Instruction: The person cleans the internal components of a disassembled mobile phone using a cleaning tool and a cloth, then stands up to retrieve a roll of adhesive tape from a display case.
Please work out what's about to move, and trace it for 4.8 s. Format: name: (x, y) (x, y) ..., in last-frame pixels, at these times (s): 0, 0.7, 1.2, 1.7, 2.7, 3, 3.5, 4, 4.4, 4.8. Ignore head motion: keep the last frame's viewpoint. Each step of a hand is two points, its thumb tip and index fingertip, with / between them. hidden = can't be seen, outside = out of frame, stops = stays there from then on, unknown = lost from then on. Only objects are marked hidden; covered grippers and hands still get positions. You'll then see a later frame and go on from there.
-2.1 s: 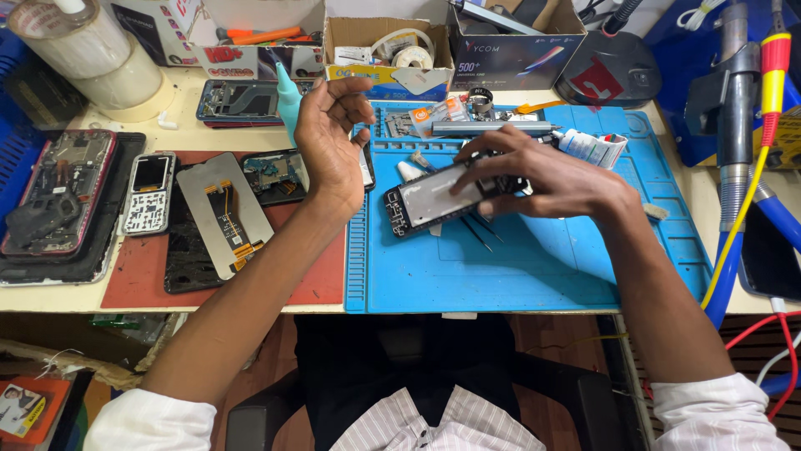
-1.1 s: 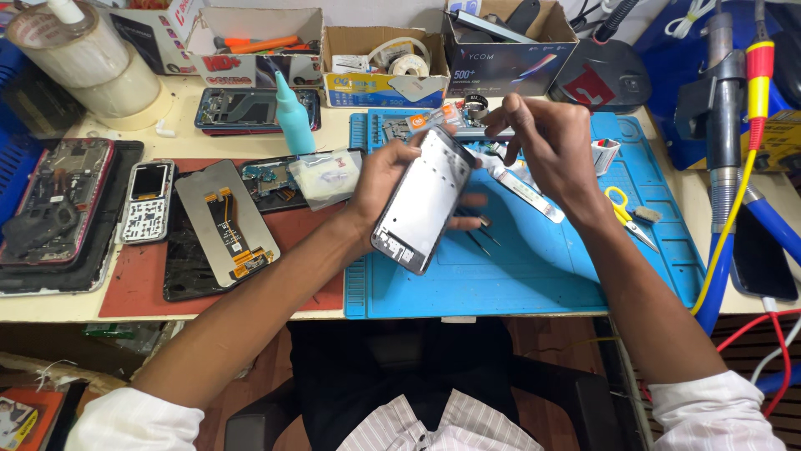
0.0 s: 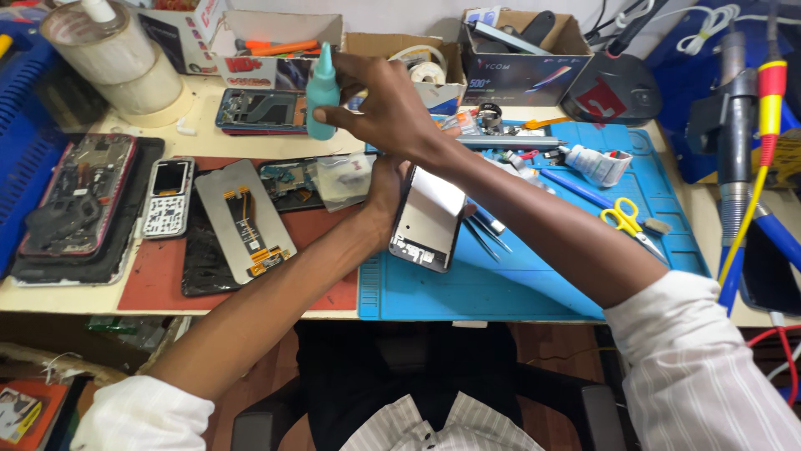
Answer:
black phone chassis with silver plate: (429, 217) (423, 191) (423, 185) (423, 189) (387, 146) (369, 134) (358, 119) (368, 112) (409, 162) (393, 144)
teal squeeze bottle: (323, 98) (480, 135) (496, 172) (496, 180) (474, 127) (426, 122) (411, 129) hidden hidden hidden
small white cleaning cloth: (452, 222) (452, 222) (452, 222) (452, 222) (452, 222) (452, 222) (452, 222) (452, 222) (459, 207) (465, 194)
left hand: (412, 134)/(458, 147) (406, 127)/(453, 138) (396, 133)/(448, 133) (397, 129)/(457, 143) (341, 90)/(410, 89) (305, 75)/(387, 78) (311, 79)/(346, 31) (319, 64)/(369, 18) (370, 103)/(429, 70) (351, 93)/(402, 38)
right hand: (320, 116)/(327, 83) (470, 153)/(476, 95) (484, 196)/(480, 157) (487, 194)/(480, 160) (456, 146)/(464, 121) (406, 145)/(409, 129) (400, 160)/(401, 137) (405, 163)/(412, 152) (435, 206)/(430, 154) (441, 175)/(439, 173)

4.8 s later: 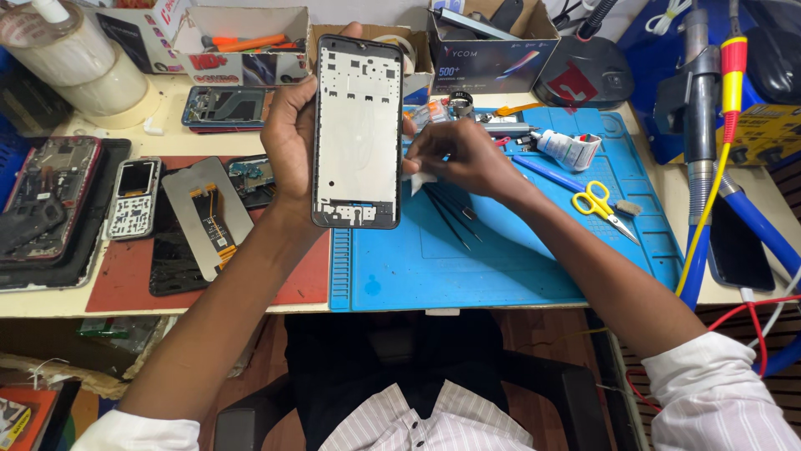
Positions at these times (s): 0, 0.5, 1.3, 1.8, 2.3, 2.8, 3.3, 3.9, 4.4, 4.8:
black phone chassis with silver plate: (358, 133) (417, 169) (405, 183) (405, 182) (409, 183) (416, 187) (415, 199) (414, 202) (418, 195) (416, 195)
small white cleaning cloth: (421, 178) (437, 172) (464, 162) (468, 155) (421, 180) (396, 222) (396, 191) (395, 187) hidden hidden
left hand: (309, 80)/(360, 22) (385, 111)/(434, 76) (382, 131)/(441, 142) (379, 130)/(439, 135) (389, 132)/(439, 146) (402, 134)/(438, 153) (405, 139)/(445, 168) (401, 148)/(434, 168) (407, 143)/(435, 161) (404, 145)/(432, 160)
right hand: (415, 164)/(413, 162) (444, 139)/(432, 128) (456, 147)/(460, 147) (461, 134)/(472, 139) (425, 190)/(421, 179) (416, 237)/(405, 231) (409, 199)/(398, 194) (408, 192)/(391, 181) (394, 225)/(377, 226) (398, 222)/(379, 220)

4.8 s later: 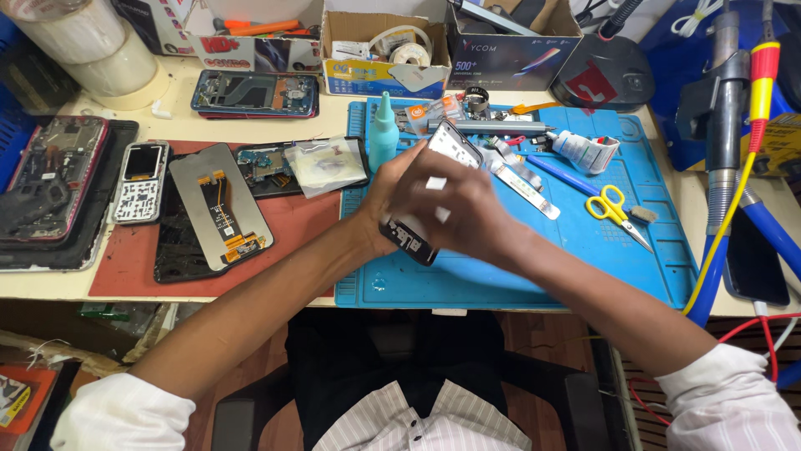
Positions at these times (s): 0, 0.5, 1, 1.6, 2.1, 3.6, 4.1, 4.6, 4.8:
black phone chassis with silver plate: (433, 190) (433, 193) (437, 195) (430, 206) (436, 203) (439, 207) (431, 190) stops
small white cleaning cloth: hidden hidden hidden (438, 169) (462, 136) (457, 137) (405, 225) (419, 264) (425, 267)
left hand: (424, 138)/(452, 155) (426, 140)/(453, 158) (428, 141)/(456, 161) (428, 143)/(461, 173) (433, 141)/(475, 163) (429, 145)/(464, 143) (421, 139)/(461, 148) (421, 133)/(461, 126) (423, 130)/(461, 131)
right hand: (415, 217)/(397, 214) (400, 221)/(393, 221) (422, 221)/(404, 210) (447, 160)/(435, 158) (469, 127)/(464, 117) (459, 130)/(466, 122) (405, 220)/(399, 213) (419, 260)/(405, 256) (422, 263)/(412, 257)

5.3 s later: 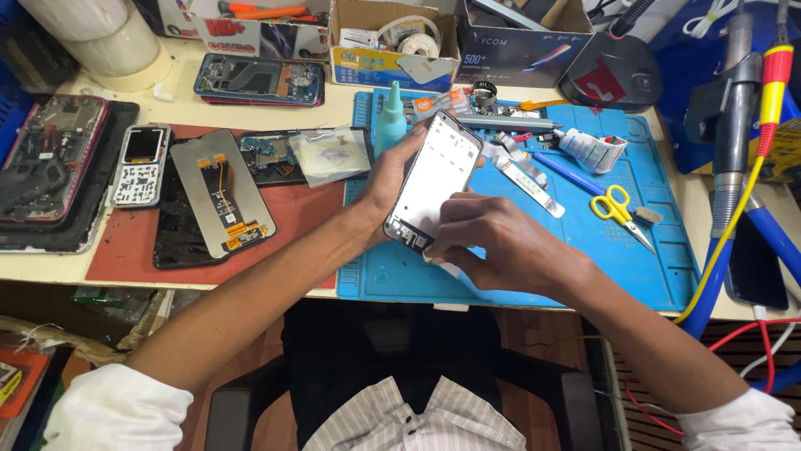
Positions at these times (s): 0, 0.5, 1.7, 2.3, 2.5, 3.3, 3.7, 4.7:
small white cleaning cloth: (446, 264) (439, 256) (454, 218) (489, 154) (491, 160) (470, 143) (467, 129) (393, 236)
left hand: (421, 125)/(455, 123) (428, 129)/(459, 127) (425, 124)/(464, 139) (424, 125)/(464, 137) (425, 126)/(468, 136) (435, 130)/(477, 151) (438, 131)/(478, 156) (427, 128)/(457, 145)
right hand: (444, 260)/(432, 257) (444, 262)/(435, 259) (488, 231)/(460, 228) (503, 151)/(486, 144) (491, 148)/(489, 138) (470, 138)/(479, 135) (474, 125)/(476, 118) (401, 243)/(390, 232)

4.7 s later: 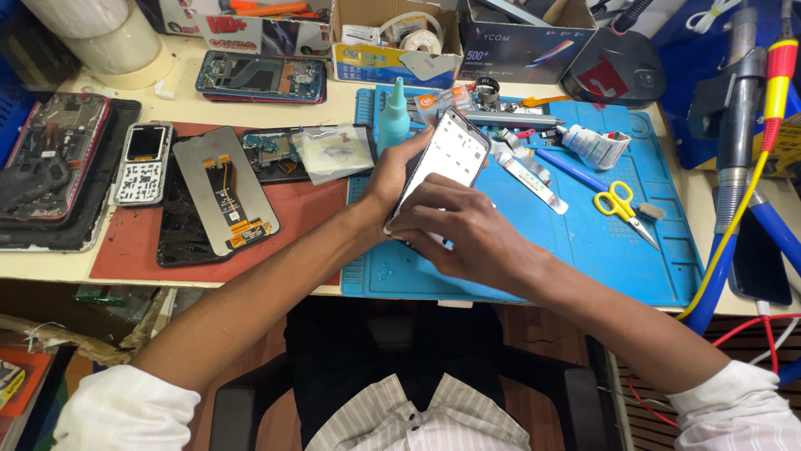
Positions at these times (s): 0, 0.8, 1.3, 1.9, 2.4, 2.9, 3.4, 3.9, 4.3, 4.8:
small white cleaning cloth: (396, 233) (446, 230) (477, 189) (473, 141) (448, 162) (465, 164) (452, 190) (491, 157) (489, 152) (476, 186)
right hand: (403, 240)/(393, 230) (463, 242)/(449, 233) (484, 188)/(476, 181) (477, 139)/(478, 130) (449, 159)/(447, 152) (473, 154)/(471, 147) (465, 187)/(454, 176) (499, 149)/(490, 138) (498, 145)/(486, 132) (500, 185)/(470, 175)

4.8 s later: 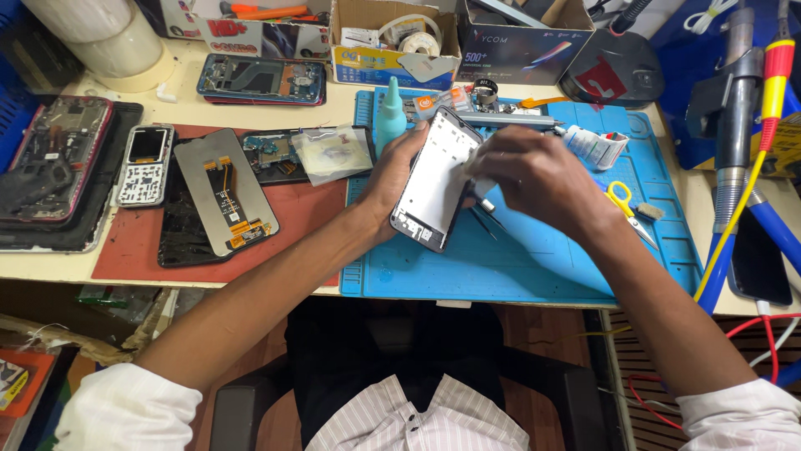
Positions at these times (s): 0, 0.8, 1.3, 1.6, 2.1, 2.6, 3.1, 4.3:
small white cleaning cloth: (476, 183) (407, 232) (463, 126) (478, 145) (467, 206) (497, 186) (500, 141) (466, 148)
left hand: (422, 122)/(458, 137) (424, 126)/(456, 139) (435, 126)/(470, 139) (435, 129)/(467, 141) (434, 127)/(466, 127) (443, 126)/(475, 145) (460, 175)/(464, 145) (417, 120)/(476, 142)
right hand: (499, 182)/(469, 172) (417, 233)/(405, 222) (468, 122)/(468, 112) (488, 141)/(484, 134) (471, 206)/(470, 206) (511, 179)/(496, 170) (515, 128)/(512, 132) (484, 147)/(468, 136)

